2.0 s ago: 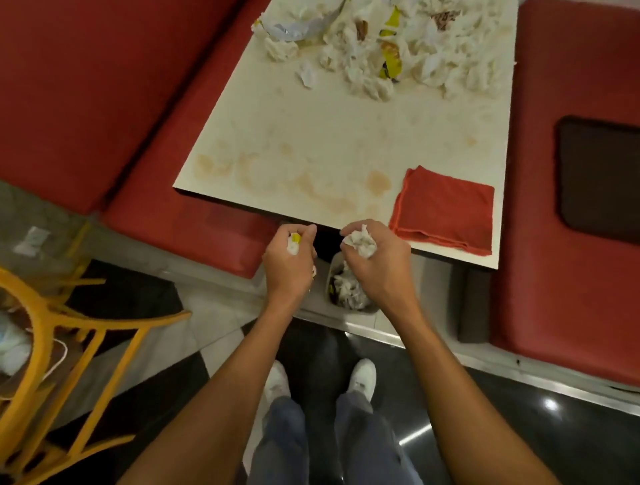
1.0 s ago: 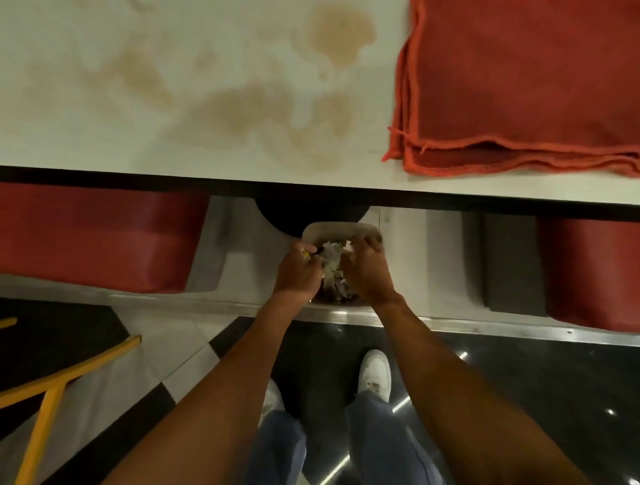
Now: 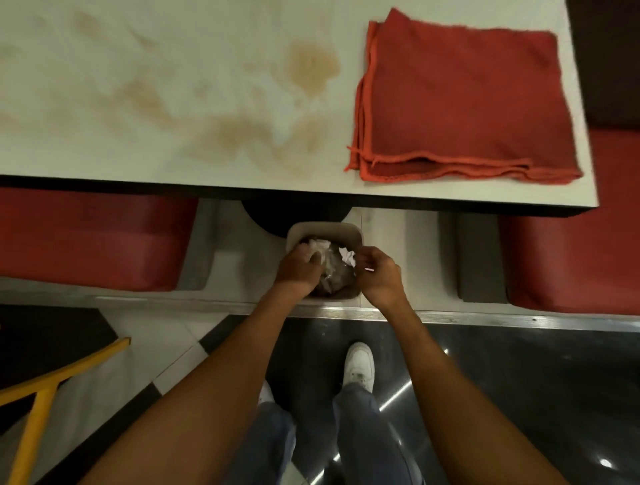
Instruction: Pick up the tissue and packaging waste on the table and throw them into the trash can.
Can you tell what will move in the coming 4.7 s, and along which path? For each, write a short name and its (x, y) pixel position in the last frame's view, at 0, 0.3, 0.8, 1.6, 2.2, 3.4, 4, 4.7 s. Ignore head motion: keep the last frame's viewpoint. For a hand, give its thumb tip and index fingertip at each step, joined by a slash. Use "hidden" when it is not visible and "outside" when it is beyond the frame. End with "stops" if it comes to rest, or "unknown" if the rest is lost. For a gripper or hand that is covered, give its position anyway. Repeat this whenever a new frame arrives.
wad of tissue with yellow wrapper scrap: (318, 247) (311, 258) hidden hidden hidden hidden hidden hidden
left hand: (317, 253)/(314, 250) (308, 270)/(306, 267) (255, 264)/(263, 253) outside outside outside outside outside
right hand: (360, 268)/(356, 254) (346, 284)/(336, 266) (330, 274)/(305, 257) outside outside outside outside outside

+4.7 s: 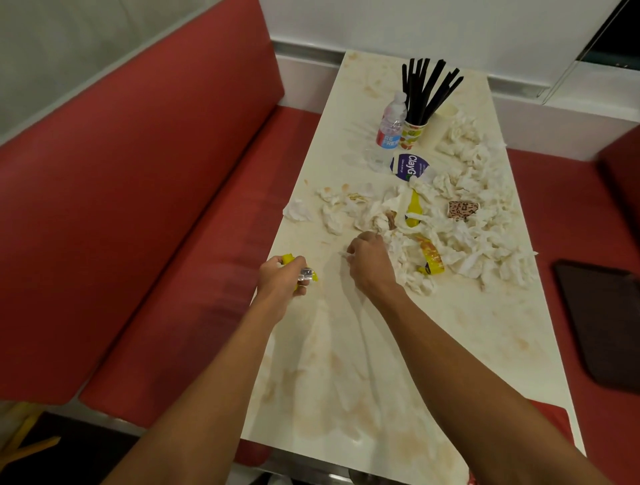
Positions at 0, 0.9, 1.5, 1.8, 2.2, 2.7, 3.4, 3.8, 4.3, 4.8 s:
silver and yellow wrapper: (298, 269) (287, 265) (270, 242) (271, 233) (269, 234) (264, 233) (256, 235) (264, 236) (268, 237) (278, 238)
small crumpled white tissue: hidden (310, 283) (287, 266) (287, 257) (285, 256) (279, 256) (272, 257) (280, 260) (283, 261) (295, 262)
crumpled white tissue ball: (297, 211) (297, 211) (297, 211) (297, 211) (297, 211) (297, 211) (298, 216) (308, 214) (322, 211) (337, 208)
yellow-stained tissue: (354, 199) (354, 199) (354, 199) (354, 199) (354, 199) (354, 199) (354, 199) (347, 202) (338, 206) (332, 219)
left hand: (303, 268)/(298, 266) (303, 257)/(311, 263) (294, 235)/(287, 244) (294, 224)/(288, 234) (292, 224)/(287, 234) (286, 224)/(282, 234) (280, 224)/(276, 234) (287, 227)/(283, 237) (291, 230)/(286, 239) (304, 232)/(296, 242)
right hand: (356, 258)/(352, 252) (324, 280)/(309, 272) (336, 236)/(329, 216) (328, 231)/(324, 224) (335, 200)/(342, 204) (325, 219)/(324, 208) (287, 218)/(297, 208) (354, 190)/(349, 178) (327, 206)/(335, 197) (338, 216)/(332, 206)

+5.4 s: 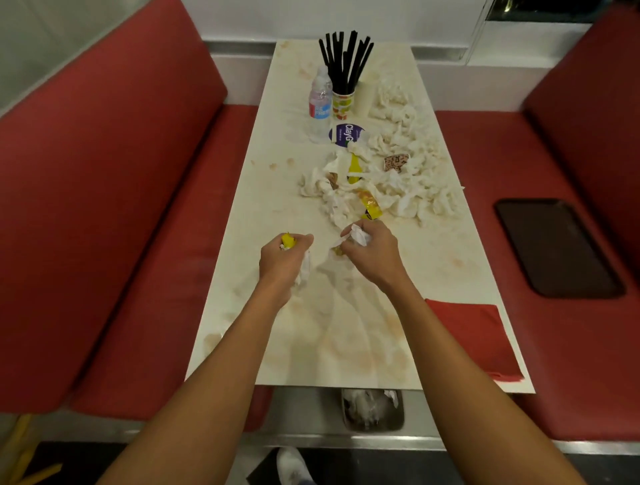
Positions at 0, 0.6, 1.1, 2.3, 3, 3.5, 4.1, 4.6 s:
silver and yellow wrapper: (287, 242) (350, 388) (353, 437) (352, 381) (372, 412) stops
small crumpled white tissue: (303, 268) (376, 421) (371, 468) hidden (380, 415) (380, 415) (380, 415) hidden
crumpled white tissue ball: (359, 235) (454, 390) (460, 463) (372, 391) (394, 397) (394, 397) (394, 397) hidden
yellow-stained tissue: (341, 248) (439, 397) (438, 456) hidden hidden hidden hidden hidden
left hand: (312, 237)/(308, 244) (379, 378)/(378, 387) (375, 436)/(376, 437) (367, 384)/(356, 382) (377, 395)/(370, 395) (408, 438)/(416, 436) (415, 333)/(422, 329) (363, 255)/(362, 247)
right hand: (343, 244)/(342, 238) (407, 382)/(418, 371) (422, 456)/(432, 446) (373, 400)/(370, 377) (393, 406)/(393, 389) (445, 437)/(433, 421) (467, 353)/(448, 338) (403, 274)/(391, 251)

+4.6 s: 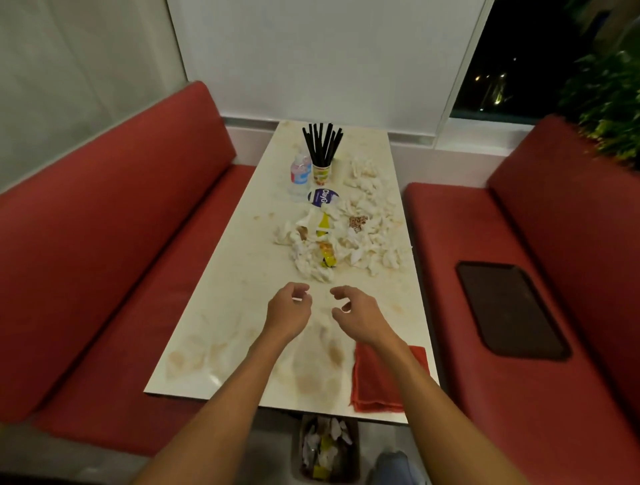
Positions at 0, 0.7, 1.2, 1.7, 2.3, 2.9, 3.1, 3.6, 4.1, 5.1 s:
crumpled white tissue: (323, 274) (314, 267) (317, 281) (277, 283) (297, 285) (288, 294) (292, 292) (304, 288) (291, 293) (282, 284)
crumpled white tissue: (305, 265) (305, 265) (305, 265) (303, 260) (309, 285) hidden hidden hidden hidden hidden
yellow and orange snack wrapper: (327, 254) (327, 254) (327, 254) (327, 254) (327, 254) (330, 258) (329, 264) (313, 278) (306, 301) (292, 306)
left hand: (306, 292)/(307, 286) (282, 274)/(281, 264) (308, 270)/(322, 276) (266, 278)/(277, 270) (294, 279)/(297, 274) (288, 275)/(289, 280) (299, 280)/(292, 276) (309, 273)/(312, 272) (303, 293)/(304, 288) (294, 283)/(296, 280)
right hand: (337, 310)/(332, 291) (316, 284)/(311, 284) (324, 278)/(329, 270) (308, 270)/(306, 256) (318, 282)/(315, 277) (325, 264)/(337, 244) (329, 260)/(332, 257) (320, 266)/(319, 266) (302, 308)/(302, 300) (344, 277)/(335, 267)

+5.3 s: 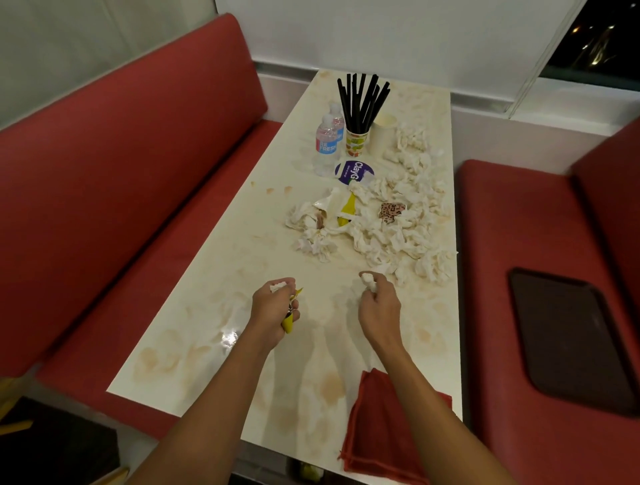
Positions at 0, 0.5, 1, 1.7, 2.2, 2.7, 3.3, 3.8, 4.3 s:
crumpled white tissue: (278, 287) (270, 281) (271, 282) (254, 290) (255, 291) (227, 305) (210, 366) outside outside
yellow and orange snack wrapper: (290, 312) (282, 305) (282, 306) (266, 317) (267, 317) (238, 338) (203, 436) outside outside
crumpled white tissue: (369, 283) (361, 273) (353, 263) (349, 258) (327, 265) (293, 282) (285, 378) outside outside
twisted white tissue: (314, 245) (314, 245) (314, 245) (314, 245) (314, 245) (286, 297) (224, 436) outside hidden
left hand: (293, 287)/(296, 284) (285, 279)/(288, 275) (286, 280)/(288, 277) (270, 287)/(272, 283) (271, 287)/(273, 284) (243, 303)/(247, 296) (230, 363)/(235, 360) outside outside
right hand: (369, 292)/(360, 275) (340, 250)/(338, 234) (342, 258)/(348, 261) (345, 259)/(341, 253) (336, 276)/(324, 267) (293, 294)/(289, 278) (274, 381)/(271, 376) outside outside

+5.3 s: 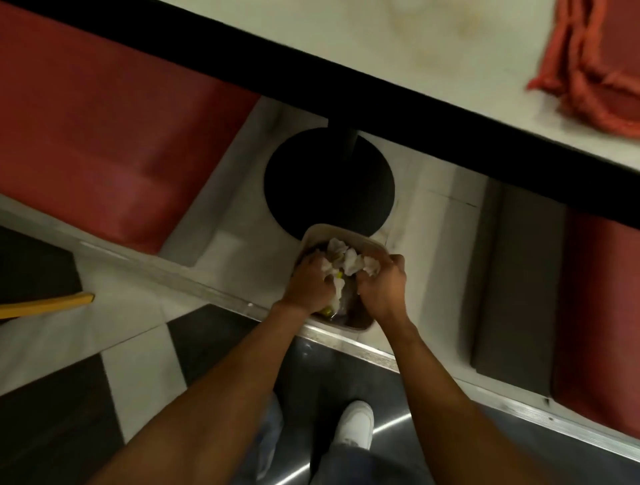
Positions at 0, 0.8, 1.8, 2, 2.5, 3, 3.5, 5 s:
crumpled white tissue: (370, 265) (338, 272) (354, 278) (354, 278) (354, 278) hidden hidden hidden
left hand: (334, 274)/(322, 253) (304, 266)/(307, 253) unknown
right hand: (358, 270)/(371, 253) (325, 280)/(343, 245) unknown

